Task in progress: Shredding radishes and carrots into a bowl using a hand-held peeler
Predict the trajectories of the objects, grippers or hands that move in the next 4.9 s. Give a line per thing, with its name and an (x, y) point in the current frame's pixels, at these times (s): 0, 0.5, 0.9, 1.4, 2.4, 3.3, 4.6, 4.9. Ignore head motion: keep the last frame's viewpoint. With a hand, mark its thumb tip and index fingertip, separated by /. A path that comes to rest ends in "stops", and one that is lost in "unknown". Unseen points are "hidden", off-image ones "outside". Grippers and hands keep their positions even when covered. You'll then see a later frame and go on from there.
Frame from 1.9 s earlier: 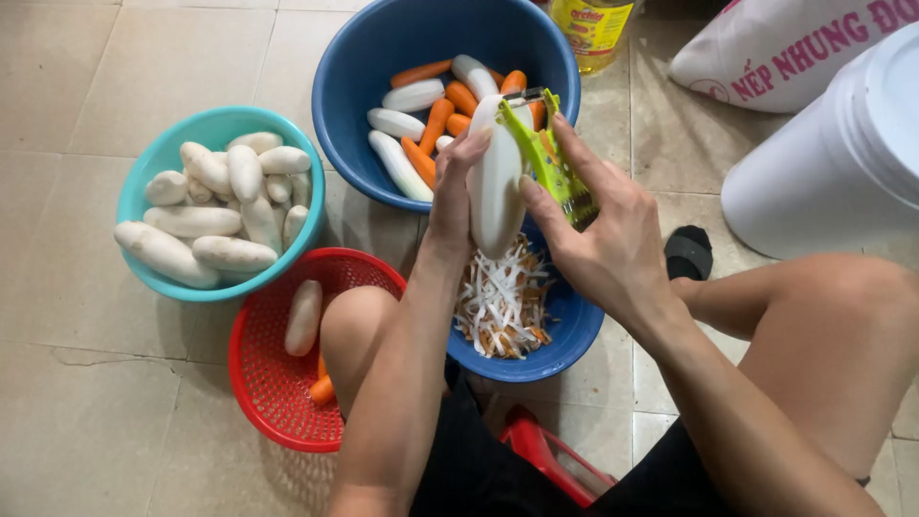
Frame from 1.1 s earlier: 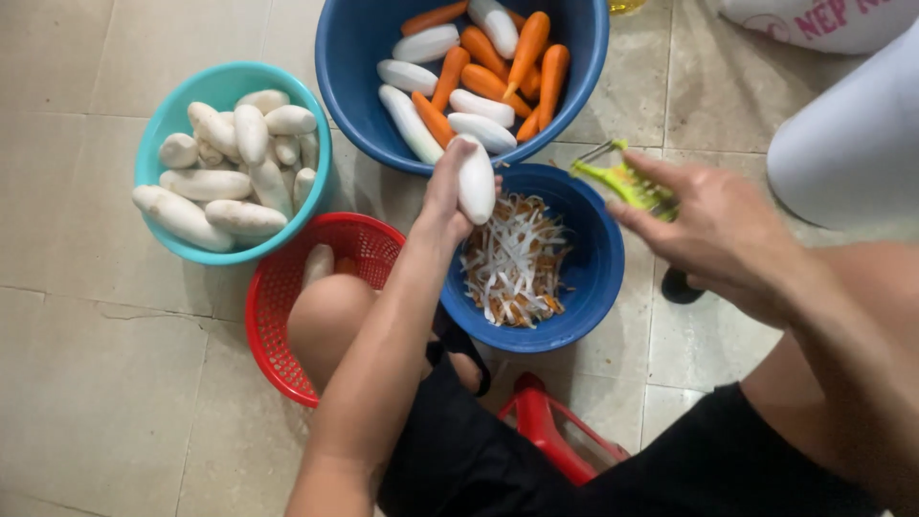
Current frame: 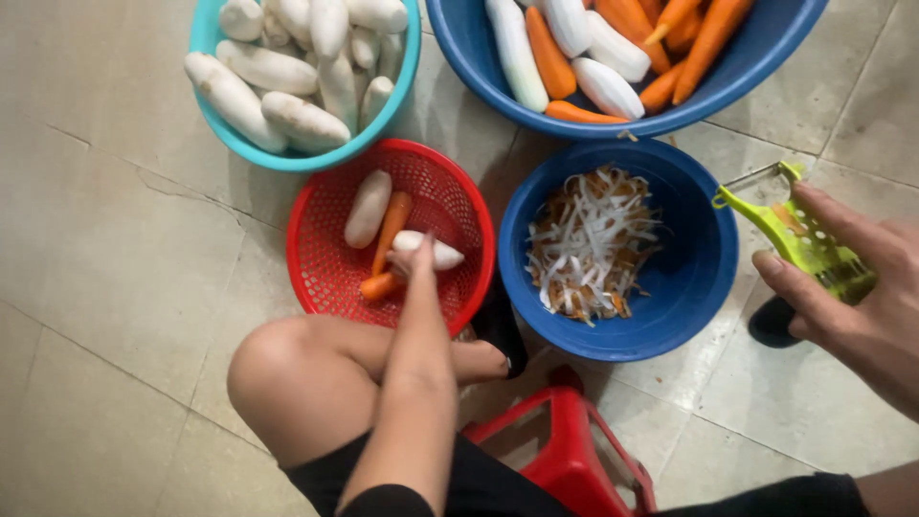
green hand-held peeler: (797, 237) (791, 229) (866, 261) outside (821, 227) outside (723, 312) (745, 305)
plump white radish: (428, 251) (434, 184) hidden outside outside outside outside hidden
left hand: (430, 232)/(391, 255) (401, 155)/(397, 136) (642, 34)/(712, 48) (824, 56)/(883, 48) (731, 2)/outside (804, 59)/(811, 21) (690, 3)/outside outside
right hand: (756, 262)/(802, 183) (760, 265)/(790, 179) (810, 316)/(876, 170) (908, 251)/outside (758, 270)/(889, 142) (839, 233)/outside (674, 341)/(778, 253) (700, 333)/(783, 241)

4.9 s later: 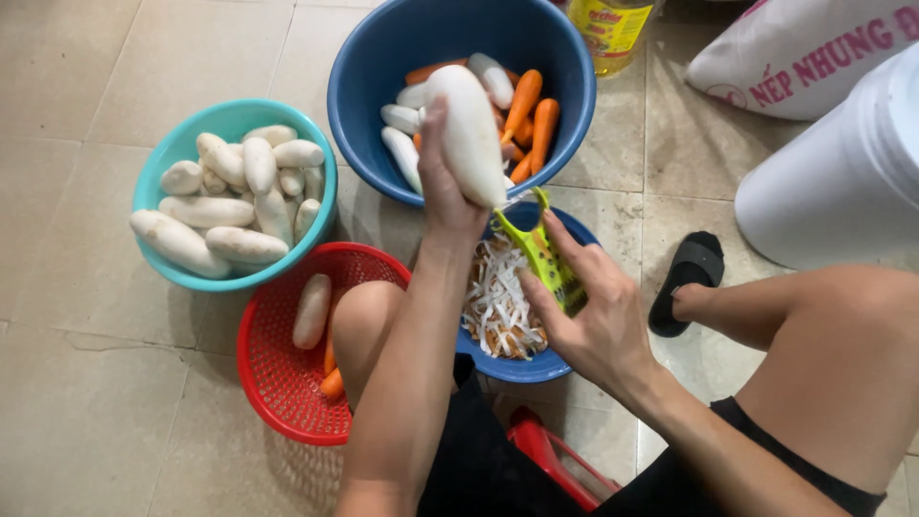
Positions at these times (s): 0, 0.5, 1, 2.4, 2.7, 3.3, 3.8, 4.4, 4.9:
green hand-held peeler: (543, 254) (558, 151) (532, 252) (561, 151) (551, 200) (556, 160) (522, 281) (558, 154) (546, 267)
plump white radish: (468, 136) (507, 164) (482, 142) (510, 169) (505, 160) (507, 167) (468, 142) (509, 175) (473, 148)
left hand: (437, 104)/(475, 94) (493, 115)/(511, 91) (449, 107)/(490, 87) (496, 119)/(507, 96) (491, 117)/(484, 85) (489, 125)/(514, 105) (435, 109)/(469, 94) (497, 125)/(528, 104) (436, 106)/(484, 90)
right hand: (526, 278)/(546, 213) (535, 181)/(566, 108) (515, 275)/(541, 208) (538, 181)/(570, 109) (533, 231)/(564, 154) (532, 194)/(567, 118) (512, 312)/(531, 246) (535, 183)/(566, 108) (531, 294)/(556, 226)

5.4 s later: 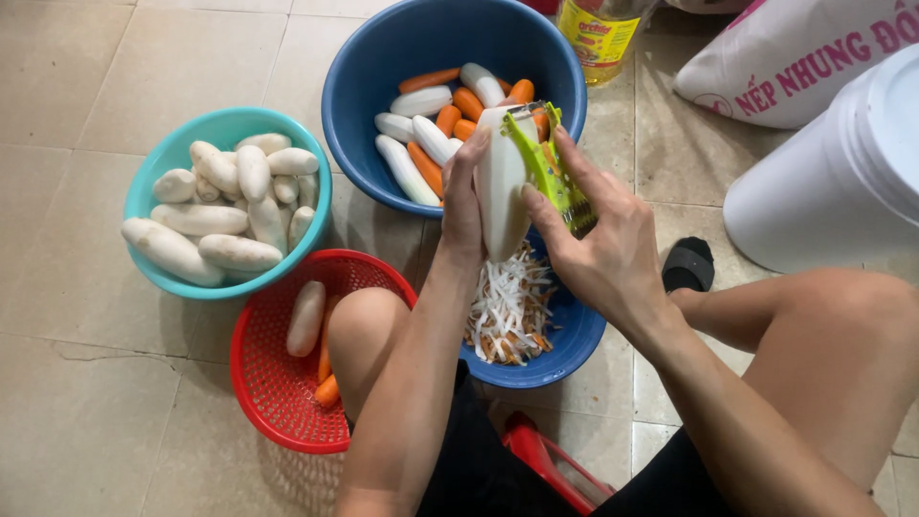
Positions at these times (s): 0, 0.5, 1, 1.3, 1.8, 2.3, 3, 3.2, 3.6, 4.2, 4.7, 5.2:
green hand-held peeler: (550, 167) (569, 171) (515, 305) (544, 218) (558, 169) (534, 270) (560, 160) (526, 273) (546, 214) (559, 168) (527, 276) (558, 152)
plump white radish: (501, 182) (512, 181) (453, 161) (485, 165) (507, 183) (469, 157) (506, 178) (475, 155) (482, 163) (506, 176) (440, 147) (502, 170)
left hand: (483, 134)/(520, 111) (504, 137)/(523, 103) (412, 124)/(456, 101) (458, 124)/(513, 88) (504, 147)/(524, 116) (427, 114)/(485, 111) (503, 142)/(523, 112) (450, 122)/(477, 111) (451, 121)/(499, 82) (492, 137)/(526, 126) (392, 121)/(441, 92) (496, 137)/(514, 113)
right hand: (529, 196)/(558, 126) (547, 199)/(575, 130) (506, 330)/(522, 270) (525, 241)/(554, 169) (534, 193)/(562, 124) (516, 295)/(542, 227) (536, 190)/(562, 117) (512, 293)/(535, 226) (524, 240)/(552, 166) (538, 196)/(563, 126) (515, 306)/(536, 239) (537, 180)/(562, 108)

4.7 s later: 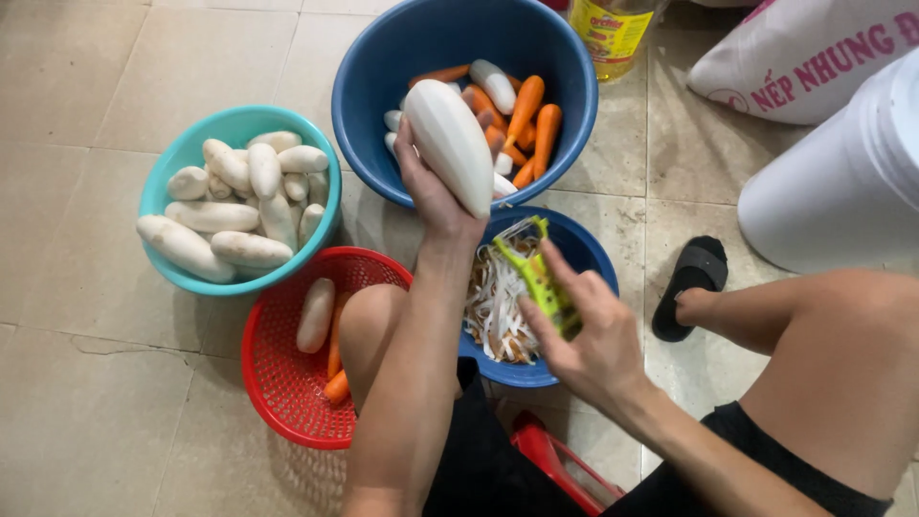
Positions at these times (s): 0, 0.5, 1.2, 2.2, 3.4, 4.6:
green hand-held peeler: (538, 277) (572, 153) (529, 277) (574, 182) (569, 161) (567, 162)
plump white radish: (451, 146) (513, 170) (466, 149) (509, 175) (507, 173) (509, 181)
left hand: (404, 120)/(453, 91) (508, 137)/(527, 112) (427, 117)/(477, 103) (504, 139)/(524, 115) (489, 130)/(522, 94) (493, 132)/(525, 116)
right hand: (526, 307)/(547, 239) (550, 181)/(576, 108) (515, 305)/(534, 239) (551, 216)/(574, 143) (550, 189)/(570, 116) (548, 190)/(569, 118)

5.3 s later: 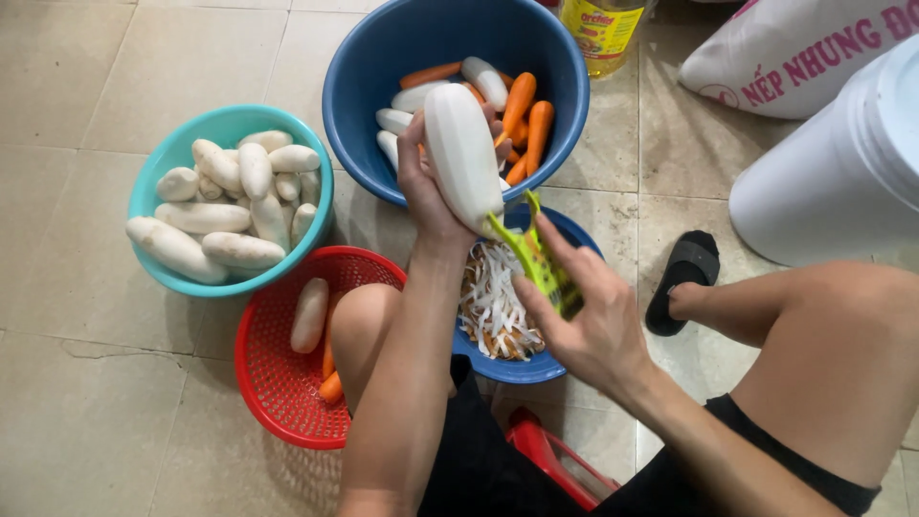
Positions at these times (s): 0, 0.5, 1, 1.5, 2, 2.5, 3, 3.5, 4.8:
green hand-held peeler: (537, 258) (596, 205) (626, 179) (620, 189) (621, 196) (620, 217) (605, 218) (600, 220) (600, 224)
plump white radish: (464, 158) (479, 201) (466, 164) (471, 147) stops
left hand: (419, 117)/(476, 93) (480, 166)/(483, 175) (475, 167)/(465, 150) (485, 213)/(483, 217) (483, 207)/(485, 218) (463, 312)/(466, 317) (480, 387)/(479, 404) (478, 433)/(477, 431) (509, 413)/(497, 407)
right hand: (520, 285)/(541, 213) (584, 234)/(581, 181) (612, 202)/(620, 154) (609, 209)/(616, 163) (610, 218)/(616, 169) (606, 243)/(615, 193) (598, 242)/(599, 190) (594, 254)/(592, 196) (588, 258)/(593, 195)

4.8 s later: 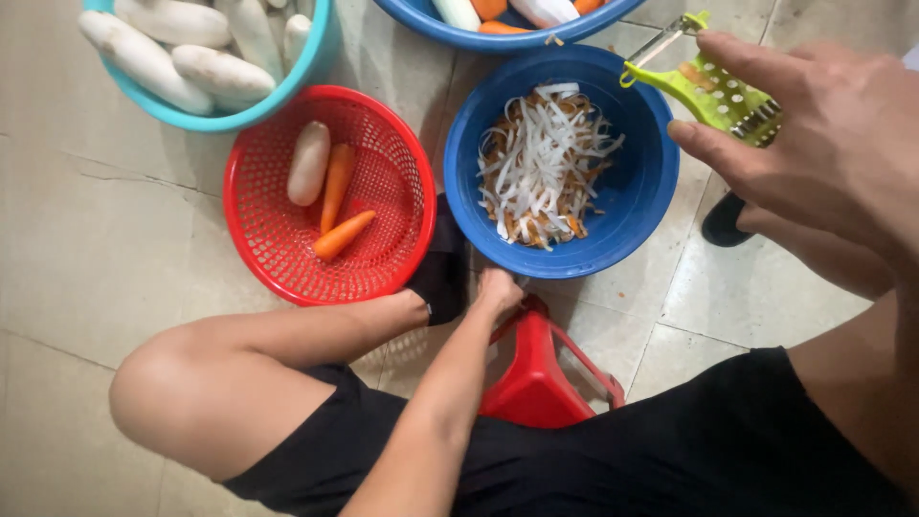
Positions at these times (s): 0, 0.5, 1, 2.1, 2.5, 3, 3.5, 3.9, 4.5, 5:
green hand-held peeler: (708, 86) (703, 64) (688, 42) outside outside outside outside outside outside outside
tapered orange carrot: (343, 234) (343, 234) (344, 213) (156, 219) (303, 30) outside outside outside outside outside
left hand: (522, 294)/(511, 285) (513, 189)/(505, 178) (358, 205)/(333, 228) outside (294, 162)/(338, 176) outside outside outside outside outside
right hand: (670, 141)/(712, 33) (674, 114)/(701, 3) (676, 90)/outside (690, 45)/outside (720, 33)/outside (687, 52)/outside outside outside outside outside

